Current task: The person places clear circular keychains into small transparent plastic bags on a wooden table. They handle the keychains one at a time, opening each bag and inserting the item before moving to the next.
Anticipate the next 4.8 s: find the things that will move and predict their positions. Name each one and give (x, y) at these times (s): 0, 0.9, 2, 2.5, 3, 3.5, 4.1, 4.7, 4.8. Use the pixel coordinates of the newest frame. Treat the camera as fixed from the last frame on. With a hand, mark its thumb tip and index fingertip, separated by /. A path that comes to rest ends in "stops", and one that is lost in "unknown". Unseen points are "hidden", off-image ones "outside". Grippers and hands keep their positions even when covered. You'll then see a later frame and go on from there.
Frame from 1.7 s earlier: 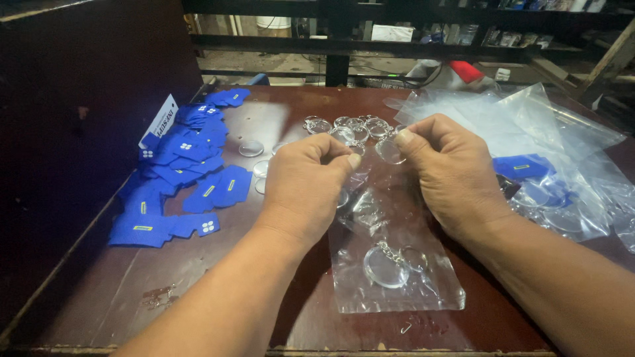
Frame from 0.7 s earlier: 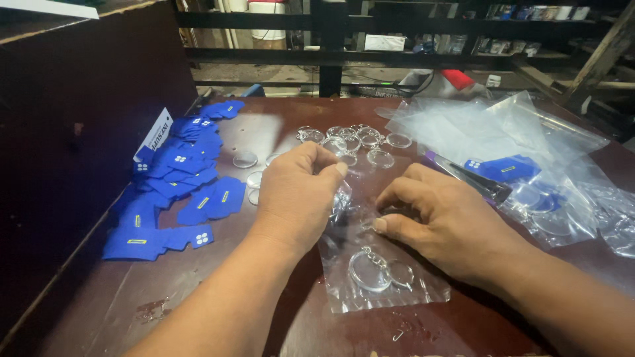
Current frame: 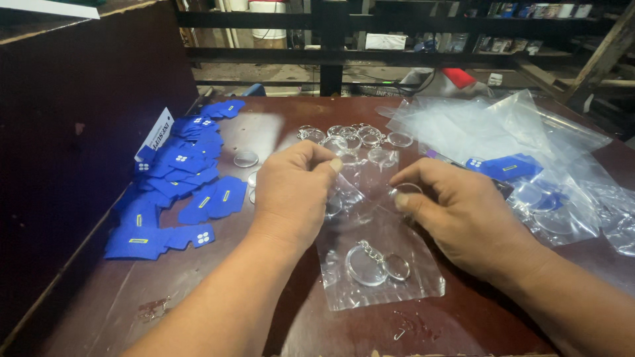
small clear plastic bag containing a keychain: (377, 233) (375, 235) (370, 247) (370, 245) (369, 246) (370, 246) (368, 252) (367, 248) (366, 247)
clear round plastic disc: (407, 195) (392, 193) (380, 155) (378, 153) (369, 163) (375, 161) (380, 163) (365, 202) (356, 206)
right hand: (400, 199)/(391, 189) (398, 191)/(394, 198) (390, 138)/(389, 140) (385, 144)/(383, 147) (371, 160)/(369, 162) (378, 153)/(375, 162) (392, 143)/(384, 156) (378, 165)/(376, 157) (385, 153)/(381, 155)

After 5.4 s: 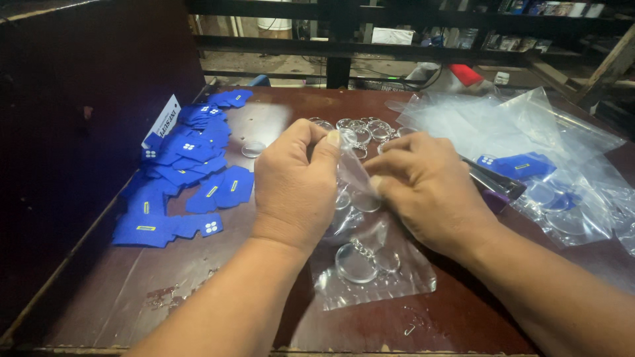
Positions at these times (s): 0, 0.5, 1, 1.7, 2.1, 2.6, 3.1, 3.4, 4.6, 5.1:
small clear plastic bag containing a keychain: (365, 233) (363, 235) (368, 235) (368, 233) (361, 218) (350, 216) (354, 221) (343, 221) (366, 214) (363, 200)
clear round plastic disc: (366, 200) (366, 200) (366, 200) (366, 200) (366, 200) hidden hidden hidden hidden (426, 146)
left hand: (333, 135)/(330, 159) (328, 136)/(330, 161) (328, 140)/(328, 165) (328, 138)/(328, 163) (309, 136)/(308, 159) (309, 137)/(303, 159) (318, 147)/(322, 162) (306, 135)/(309, 159) (329, 145)/(328, 151) (326, 157)/(323, 139)
right hand: (372, 178)/(362, 176) (374, 186)/(362, 191) (389, 181)/(380, 189) (376, 183)/(373, 192) (418, 171)/(402, 159) (367, 187)/(359, 185) (386, 189)/(357, 181) (361, 198)/(338, 182) (389, 174)/(398, 182) (430, 138)/(433, 144)

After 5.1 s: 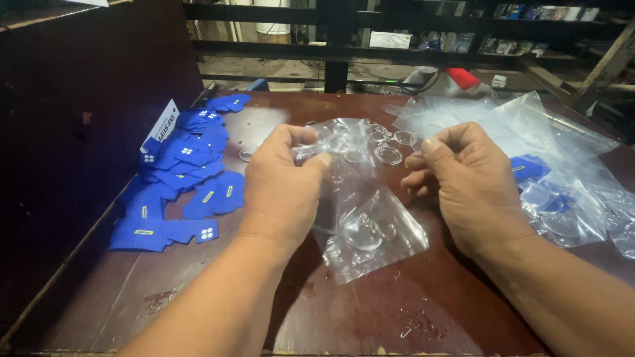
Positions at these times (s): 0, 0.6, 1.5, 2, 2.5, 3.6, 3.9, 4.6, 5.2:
small clear plastic bag containing a keychain: (359, 203) (347, 208) (365, 239) (362, 253) (376, 230) stops
clear round plastic disc: (421, 150) (388, 180) (398, 160) (398, 161) (388, 151) (417, 273) (417, 273) (409, 241) (411, 115)
left hand: (322, 161)/(319, 143) (314, 162)/(314, 148) (340, 165)/(342, 170) (350, 173)/(343, 182) (344, 158)/(332, 177) (333, 159)/(331, 172) stops
right hand: (425, 142)/(428, 147) (385, 184)/(397, 186) (400, 161)/(404, 165) (400, 161)/(398, 155) (385, 144)/(390, 142) (422, 134)/(407, 135) (411, 181)/(420, 184) (402, 236)/(412, 236) (411, 109)/(414, 111)

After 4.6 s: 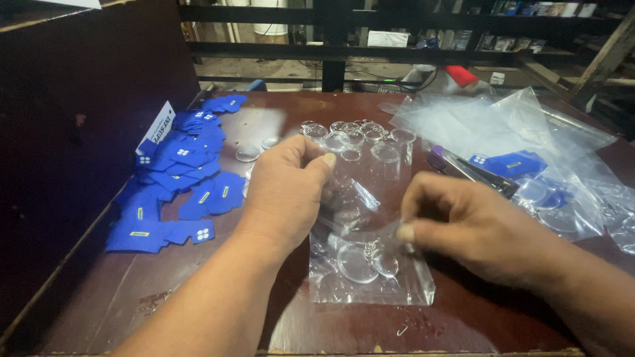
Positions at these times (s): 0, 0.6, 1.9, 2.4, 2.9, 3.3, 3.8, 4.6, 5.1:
small clear plastic bag containing a keychain: (367, 224) (369, 225) (361, 245) (356, 243) (356, 235) (355, 224) stops
clear round plastic disc: (406, 239) (406, 112) (383, 148) (388, 283) (388, 283) hidden hidden (410, 222) (403, 128)
left hand: (329, 160)/(328, 173) (331, 160)/(331, 171) (340, 169)/(338, 180) (335, 165)/(336, 176) (330, 161)/(329, 175) (324, 157)/(324, 166) (321, 152)/(323, 160) (319, 148)/(319, 160) (323, 152)/(324, 164)
right hand: (398, 234)/(409, 234) (406, 106)/(409, 108) (384, 132)/(388, 140) (406, 121)/(380, 127) (422, 158)/(415, 162) (404, 258)/(407, 252) (397, 250)/(386, 231) (409, 226)/(396, 228) (408, 122)/(397, 139)

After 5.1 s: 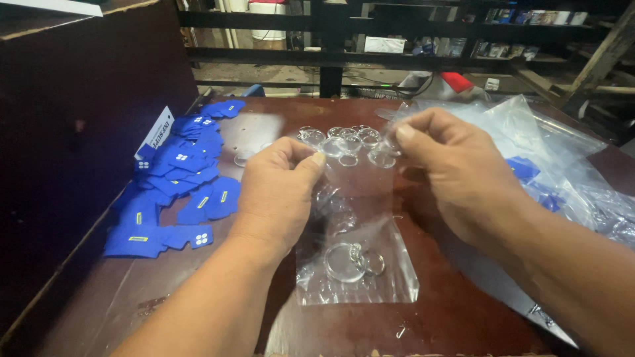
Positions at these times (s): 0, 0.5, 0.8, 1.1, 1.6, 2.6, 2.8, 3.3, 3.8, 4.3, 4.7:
small clear plastic bag containing a keychain: (355, 226) (353, 243) (351, 243) (351, 243) (351, 243) (351, 238) (352, 237) (351, 224) stops
clear round plastic disc: (398, 135) (370, 156) (373, 154) (373, 152) (373, 150) (368, 155) (368, 155) (391, 233) (372, 223) (393, 215) (410, 208)
left hand: (320, 158)/(320, 170) (329, 160)/(327, 168) (330, 168)/(328, 177) (329, 167)/(326, 176) (329, 167)/(328, 176) (324, 164)/(325, 170) (324, 164)/(325, 170) (315, 157)/(315, 164) stops
right hand: (403, 129)/(392, 146) (370, 145)/(371, 150) (376, 143)/(373, 149) (376, 139)/(376, 142) (377, 141)/(378, 146) (369, 146)/(374, 148) (369, 148)/(372, 148) (382, 138)/(370, 145) (380, 246)/(374, 232) (386, 238)/(394, 229) (410, 210)/(397, 191)

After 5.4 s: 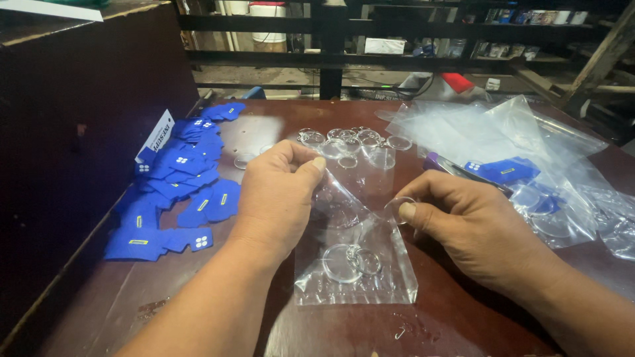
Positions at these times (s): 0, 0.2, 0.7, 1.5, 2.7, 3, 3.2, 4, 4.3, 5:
small clear plastic bag containing a keychain: (353, 226) (353, 226) (351, 231) (350, 242) (349, 226) (347, 213) (355, 193) (349, 188) (357, 195) (355, 197)
clear round plastic disc: (401, 211) (399, 211) (364, 127) (380, 153) (366, 194) (363, 192) (370, 202) (359, 199) (365, 208) (365, 212)
left hand: (319, 163)/(323, 171) (319, 163)/(323, 170) (322, 161)/(320, 174) (334, 164)/(328, 182) (319, 156)/(318, 166) (308, 142)/(308, 153) (328, 159)/(322, 182) (321, 159)/(315, 166) (327, 162)/(321, 175) (225, 181)/(240, 169)
right hand: (400, 209)/(394, 217) (401, 208)/(399, 216) (363, 123)/(364, 132) (386, 142)/(385, 148) (377, 153)/(366, 142) (371, 153)/(370, 162) (395, 141)/(387, 146) (375, 161)/(363, 153) (371, 166)/(370, 171) (377, 166)/(374, 166)

